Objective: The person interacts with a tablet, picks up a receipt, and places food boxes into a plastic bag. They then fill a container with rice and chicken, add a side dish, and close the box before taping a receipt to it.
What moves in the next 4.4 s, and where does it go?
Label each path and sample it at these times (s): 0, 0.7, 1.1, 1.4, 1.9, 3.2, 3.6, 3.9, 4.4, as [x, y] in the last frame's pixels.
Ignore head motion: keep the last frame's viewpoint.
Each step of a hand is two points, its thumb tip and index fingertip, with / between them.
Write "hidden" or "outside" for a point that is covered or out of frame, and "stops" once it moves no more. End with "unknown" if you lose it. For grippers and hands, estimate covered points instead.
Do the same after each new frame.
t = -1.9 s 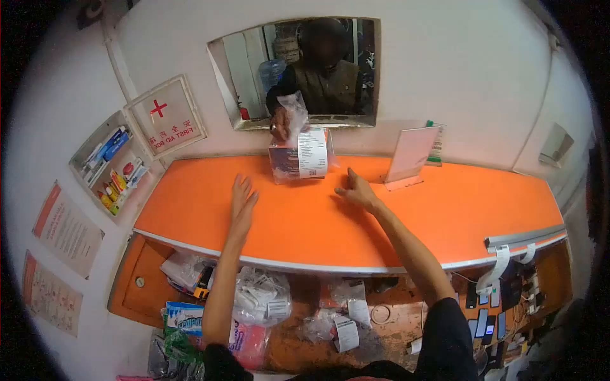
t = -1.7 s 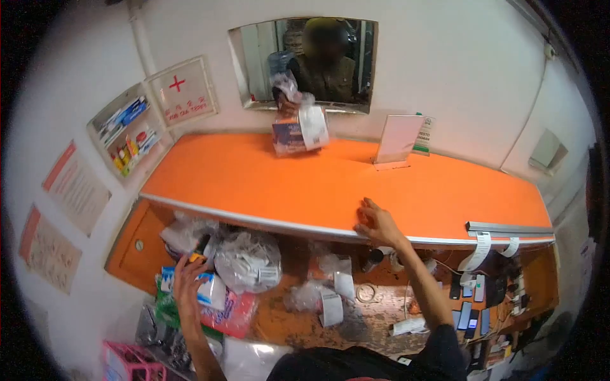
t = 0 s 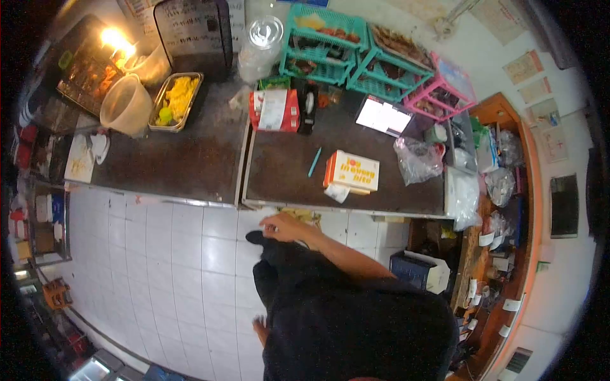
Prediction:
left hand: [253, 317]/[255, 313] [230, 298]/[231, 297] [241, 283]/[241, 282] [254, 265]/[257, 264] [325, 235]/[325, 237] [328, 192]/[318, 185] [322, 206]/[311, 194] stops
right hand: [267, 235]/[262, 226] [357, 139]/[369, 120] [370, 135]/[383, 121] [394, 214]/[404, 212] [406, 251]/[410, 246] [379, 183]/[384, 157] [379, 170]/[384, 158] [372, 143]/[378, 125] [379, 139]/[394, 127]

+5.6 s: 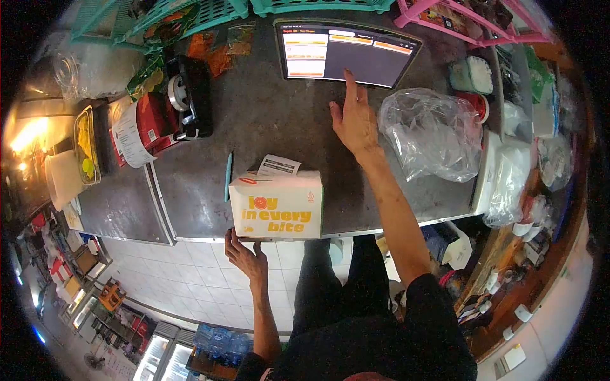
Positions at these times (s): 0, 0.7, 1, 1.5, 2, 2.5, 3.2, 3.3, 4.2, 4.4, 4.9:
left hand: [257, 243]/[233, 230] [256, 243]/[233, 231] [258, 242]/[234, 230] [257, 241]/[233, 230] [257, 242]/[233, 232] [257, 242]/[233, 232] [257, 243]/[233, 232] [257, 243]/[232, 232] [273, 241]/[252, 233] [361, 251]/[345, 236] [420, 263]/[404, 251]
right hand: [337, 105]/[353, 71] [303, 248]/[303, 185] [306, 241]/[300, 195] [324, 171]/[348, 123] [333, 126]/[344, 99] [333, 127]/[346, 98] [331, 128]/[343, 96] [331, 128]/[343, 96] [461, 248]/[472, 235] [503, 241]/[509, 238] [504, 250]/[508, 250]

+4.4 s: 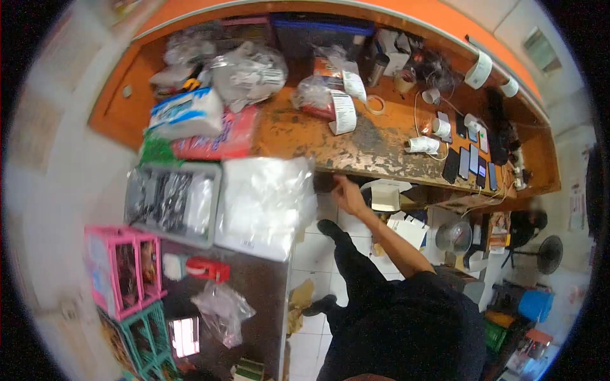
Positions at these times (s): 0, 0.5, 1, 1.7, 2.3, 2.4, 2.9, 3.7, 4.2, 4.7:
left hand: [309, 341]/[297, 345] [315, 322]/[307, 325] [319, 311]/[314, 314] [319, 309]/[317, 311] [310, 306]/[310, 309] [308, 307]/[308, 309] [327, 322]/[326, 320] outside outside outside
right hand: [336, 191]/[336, 177] [370, 153]/[373, 141] [367, 154]/[371, 140] [371, 110]/[379, 107] [361, 96]/[367, 90] [362, 96]/[368, 91] [337, 197]/[330, 190] [280, 351]/[262, 345] [289, 354]/[263, 343] [284, 356]/[266, 336]

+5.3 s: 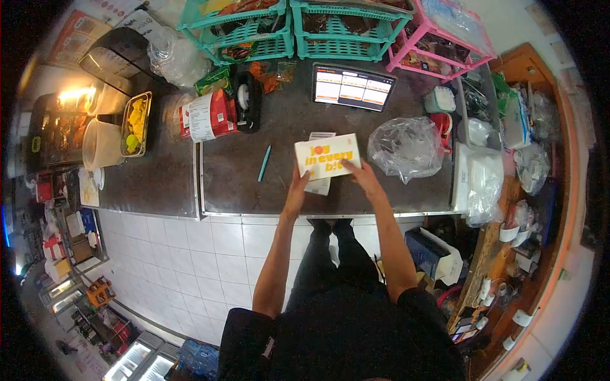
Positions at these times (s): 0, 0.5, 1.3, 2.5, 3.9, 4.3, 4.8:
white and orange printed food box: [327, 156] [335, 152] [335, 152] [395, 136] [404, 184] stops
white and orange printed food box: [323, 161] [323, 161] [323, 161] [323, 161] [323, 161] [336, 156] [365, 131]
long printed paper receipt: [318, 184] [326, 170] [326, 170] [326, 170] [326, 170] [324, 177] [332, 183]
clear plastic bag: [405, 149] [405, 149] [405, 149] [417, 148] [410, 194] stops
left hand: [308, 173]/[300, 162] [236, 280]/[236, 274] [156, 268]/[158, 260] [387, 151]/[386, 151] [411, 229]/[398, 200] [320, 193]/[306, 192] [322, 193]/[313, 191]
right hand: [344, 163]/[347, 159] [307, 261]/[309, 255] [265, 206]/[274, 196] [409, 154]/[407, 113] [400, 167]/[390, 142] [357, 172]/[342, 129] [386, 152]/[374, 109]

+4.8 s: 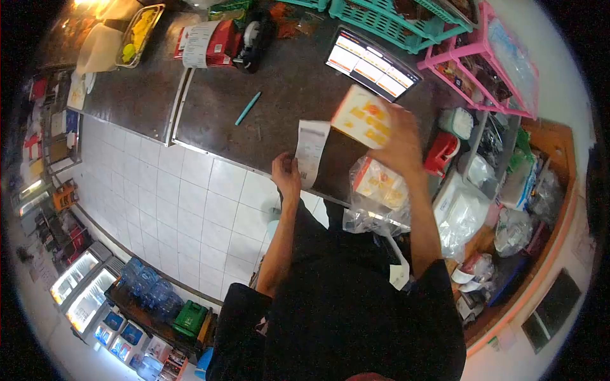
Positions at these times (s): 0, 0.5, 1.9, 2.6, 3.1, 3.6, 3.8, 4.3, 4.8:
white and orange printed food box: [381, 184] [381, 184] hidden hidden hidden hidden hidden hidden [417, 200]
white and orange printed food box: [364, 117] [383, 235] [390, 192] [399, 197] [420, 196] [396, 174] [396, 172] [397, 188] [409, 222]
long printed paper receipt: [310, 152] [318, 128] stops
clear plastic bag: [378, 196] [386, 187] [386, 194] [402, 201] [414, 202] [390, 185] [398, 182] [387, 190] [386, 212]
left hand: [294, 160]/[287, 154] [357, 206]/[356, 200] [389, 217]/[398, 203] [404, 229]/[410, 211] [375, 222]/[371, 199] [394, 193]/[400, 181] [403, 195]/[403, 169] [404, 203]/[405, 196] [370, 209]/[369, 228]
right hand: [376, 148]/[384, 100] [398, 264]/[412, 227] [394, 223]/[392, 221] [374, 207]/[390, 176] [457, 258]/[466, 236] [395, 195]/[404, 181] [407, 189]/[407, 184] [469, 216]/[464, 205] [429, 226]/[416, 185]

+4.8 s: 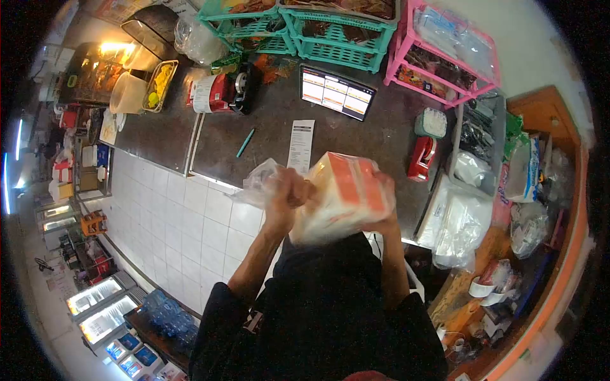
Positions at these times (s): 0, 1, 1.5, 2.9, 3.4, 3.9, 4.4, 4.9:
white and orange printed food box: [367, 188] [330, 215] [382, 193] hidden hidden hidden hidden hidden
white and orange printed food box: [337, 195] [312, 247] [365, 181] [361, 178] stops
clear plastic bag: [330, 197] [305, 242] [360, 179] [370, 177] [366, 183] [361, 181] stops
thin white zip tie: hidden hidden hidden [363, 211] [368, 193] [368, 187] [369, 186] [367, 190]
left hand: [285, 178]/[297, 200] [256, 276]/[267, 272] [357, 167]/[356, 173] [395, 185]/[392, 176] [371, 188]/[368, 188] stops
right hand: [379, 208]/[370, 177] [342, 199]/[312, 191] [382, 206]/[393, 189] [374, 220]/[376, 215] [364, 198]/[370, 192] [377, 189]/[379, 185] [380, 184]/[384, 181] [382, 206]/[381, 194]

